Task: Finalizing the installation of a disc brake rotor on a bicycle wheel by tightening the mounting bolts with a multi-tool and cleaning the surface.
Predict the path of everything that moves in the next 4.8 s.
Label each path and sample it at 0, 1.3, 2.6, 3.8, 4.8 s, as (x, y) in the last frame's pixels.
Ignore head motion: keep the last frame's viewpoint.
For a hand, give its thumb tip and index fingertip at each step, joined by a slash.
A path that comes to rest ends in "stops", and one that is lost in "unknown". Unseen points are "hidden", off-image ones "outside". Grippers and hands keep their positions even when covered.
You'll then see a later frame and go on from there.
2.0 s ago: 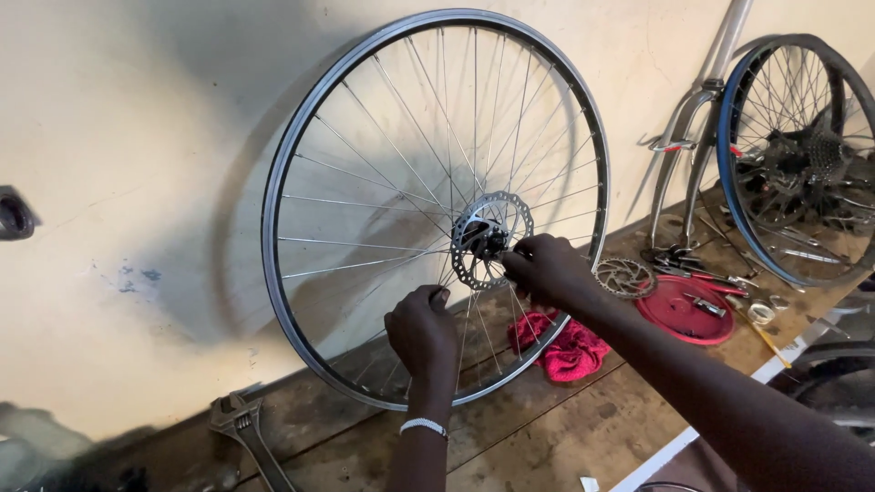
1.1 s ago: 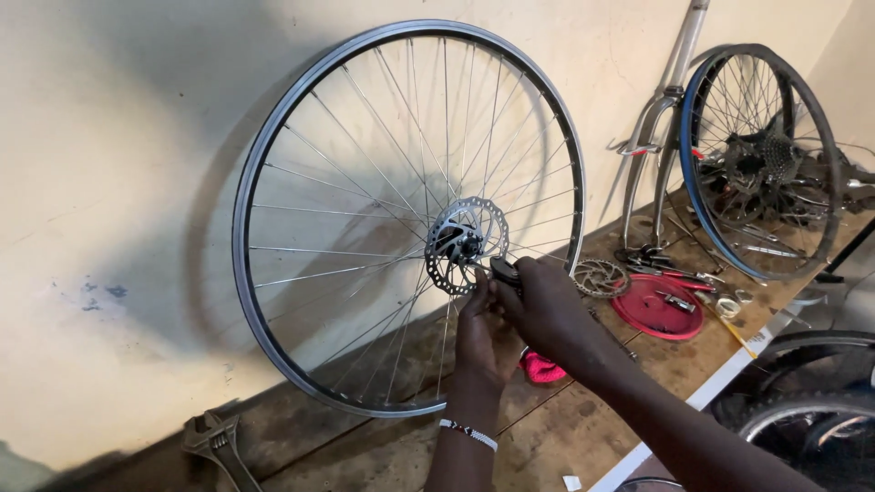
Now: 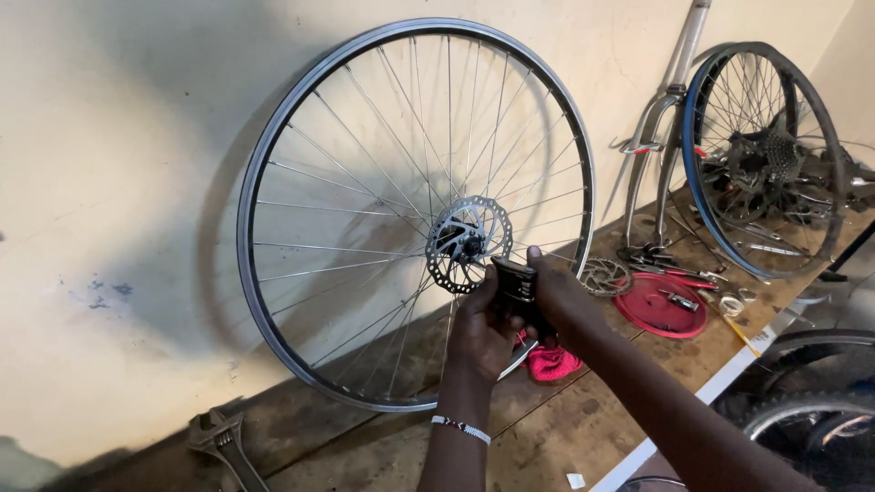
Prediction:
left hand: (496, 265)/(510, 283) (493, 273)/(526, 292) (490, 271)/(499, 282) (422, 297)/(420, 296) (421, 294)/(420, 298)
right hand: (524, 244)/(514, 291) (513, 274)/(544, 297) (513, 262)/(504, 299) (491, 262)/(484, 284) (466, 261)/(470, 289)

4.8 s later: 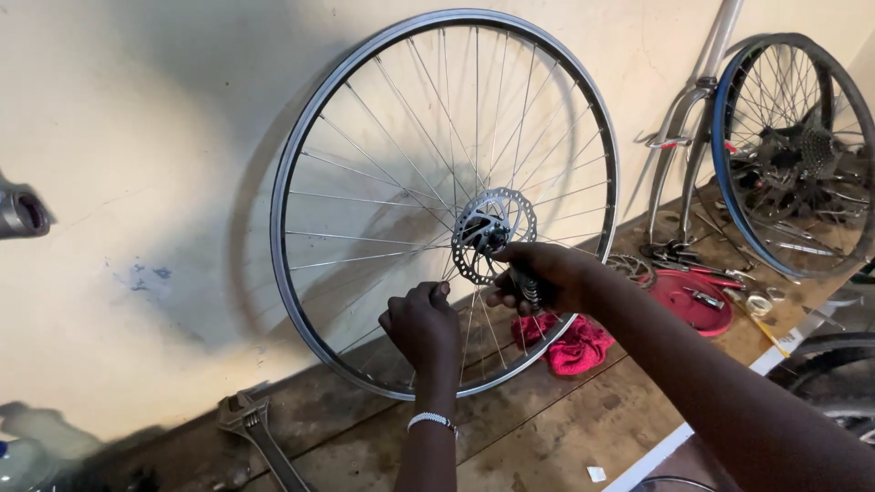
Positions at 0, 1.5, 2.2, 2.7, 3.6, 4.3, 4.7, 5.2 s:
black folding multi-tool: (526, 283) (535, 295) (516, 261) (517, 262) (517, 259) (510, 254) (508, 257) (524, 265)
right hand: (490, 257)/(493, 284) (507, 279)/(516, 281) (502, 267)/(511, 262) (508, 268)/(516, 267) (507, 270)/(516, 265) (501, 281)/(507, 262) (494, 256)/(504, 270) (513, 262)/(526, 273)

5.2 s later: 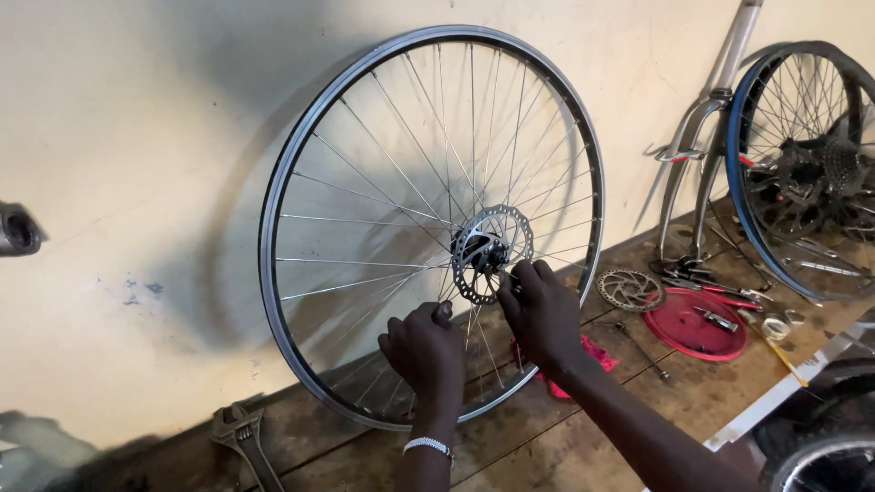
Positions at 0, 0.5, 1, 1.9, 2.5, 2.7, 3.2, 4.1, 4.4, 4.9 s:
black folding multi-tool: (514, 283) (501, 276) (494, 265) (519, 296) (518, 306) (520, 300) (522, 306) (514, 293) (517, 312) (522, 301)
left hand: (440, 312)/(442, 310) (447, 309)/(442, 315) (448, 311)/(442, 316) (492, 293)/(508, 304) (481, 275)/(504, 303) (487, 288)/(511, 308) (504, 271)/(510, 294) (486, 294)/(520, 303) (496, 281)/(514, 300) (491, 284)/(500, 291)
right hand: (503, 279)/(516, 291) (490, 274)/(502, 274) (477, 272)/(491, 284) (516, 277)/(511, 300) (526, 274)/(528, 305) (530, 275)/(522, 302) (516, 261)/(533, 290) (523, 285)/(515, 300) (536, 270)/(518, 326) (513, 308)/(527, 323)

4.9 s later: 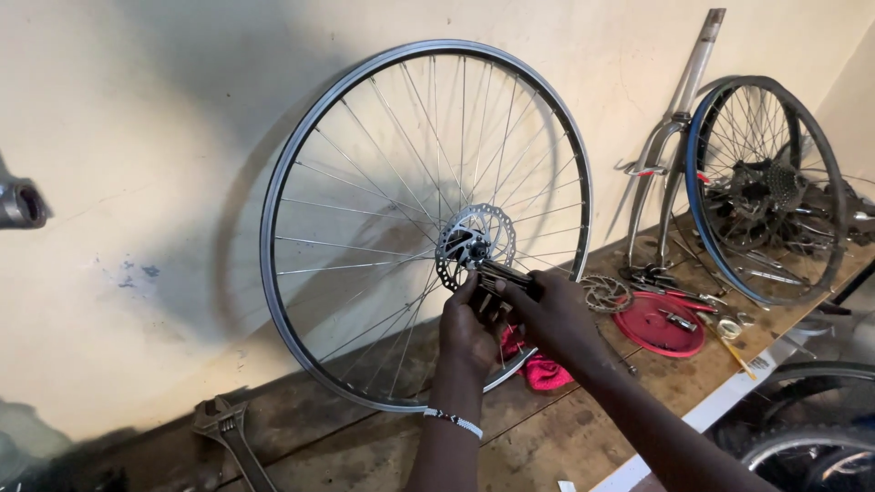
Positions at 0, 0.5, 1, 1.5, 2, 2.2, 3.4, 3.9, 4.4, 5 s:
black folding multi-tool: (506, 282) (508, 276) (498, 276) (504, 279) (503, 286) (498, 287) (503, 276) (501, 275) (499, 270) (466, 251)
left hand: (477, 268)/(485, 276) (478, 262)/(480, 270) (469, 263)/(489, 255) (484, 262)/(490, 273) (483, 261)/(500, 275) (490, 248)/(497, 271) (482, 271)/(504, 292) (467, 252)/(493, 278) (483, 268)/(494, 278) (437, 301)/(425, 293)
right hand: (498, 285)/(510, 301) (500, 280)/(513, 296) (478, 283)/(505, 265) (481, 285)/(519, 275) (517, 255)/(506, 306) (482, 276)/(508, 274) (509, 265)/(497, 287) (507, 263)/(502, 273) (481, 247)/(503, 288) (480, 270)/(486, 273)

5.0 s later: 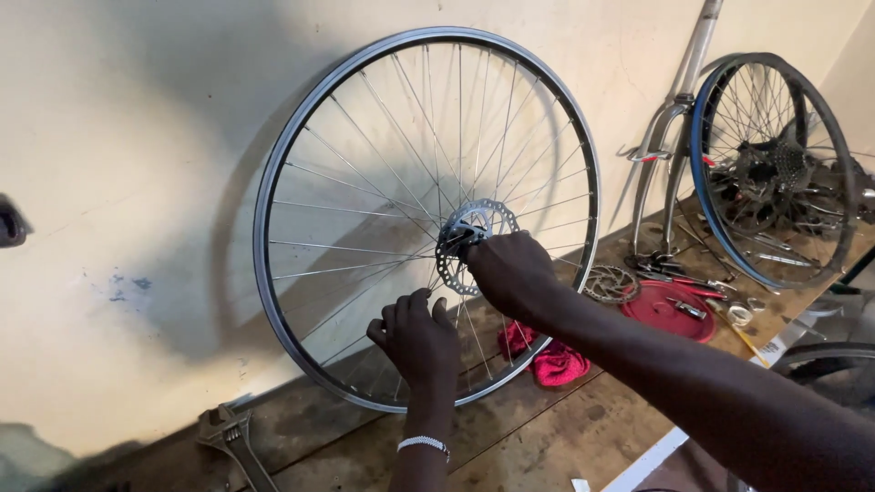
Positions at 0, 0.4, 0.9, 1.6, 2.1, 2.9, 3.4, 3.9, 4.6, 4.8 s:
black folding multi-tool: (470, 251) (475, 248) (503, 309) (514, 280) (508, 261) (517, 286) (494, 268) (534, 264) (520, 278) (526, 266)
left hand: (441, 304)/(429, 297) (439, 292)/(431, 296) (437, 292)/(435, 304) (437, 299)/(439, 305) stops
right hand: (486, 271)/(492, 274) (478, 263)/(492, 266) (477, 265)/(476, 301) (502, 262)/(497, 275) (496, 260)/(504, 277) (494, 232)/(507, 265) (490, 280)/(501, 284) (502, 248)/(498, 256) (493, 264)/(503, 280) (506, 249)/(501, 260)

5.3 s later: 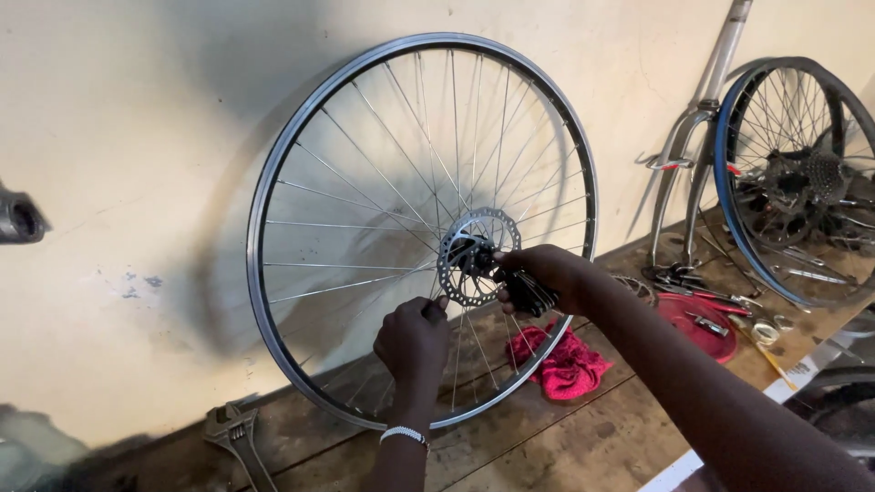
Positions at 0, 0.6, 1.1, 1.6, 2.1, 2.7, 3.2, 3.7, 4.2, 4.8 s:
black folding multi-tool: (528, 291) (500, 266) (525, 280) (537, 289) (525, 257) (526, 276) (538, 281) (531, 276) (529, 282) (497, 283)
left hand: (442, 303)/(439, 312) (443, 305)/(438, 314) (433, 307)/(436, 311) (439, 306)/(438, 313) (441, 308)/(440, 311) (440, 305)/(441, 311) (444, 305)/(441, 312) (443, 297)/(440, 315) (503, 277)/(520, 277) (487, 300)/(498, 296)
right hand: (495, 260)/(496, 282) (499, 285)/(511, 286) (488, 262)/(502, 269) (499, 285)/(508, 287) (512, 258)/(518, 269) (505, 264)/(503, 270) (501, 263)/(501, 272) (495, 243)/(499, 273) (503, 251)/(501, 281) (487, 279)/(508, 275)

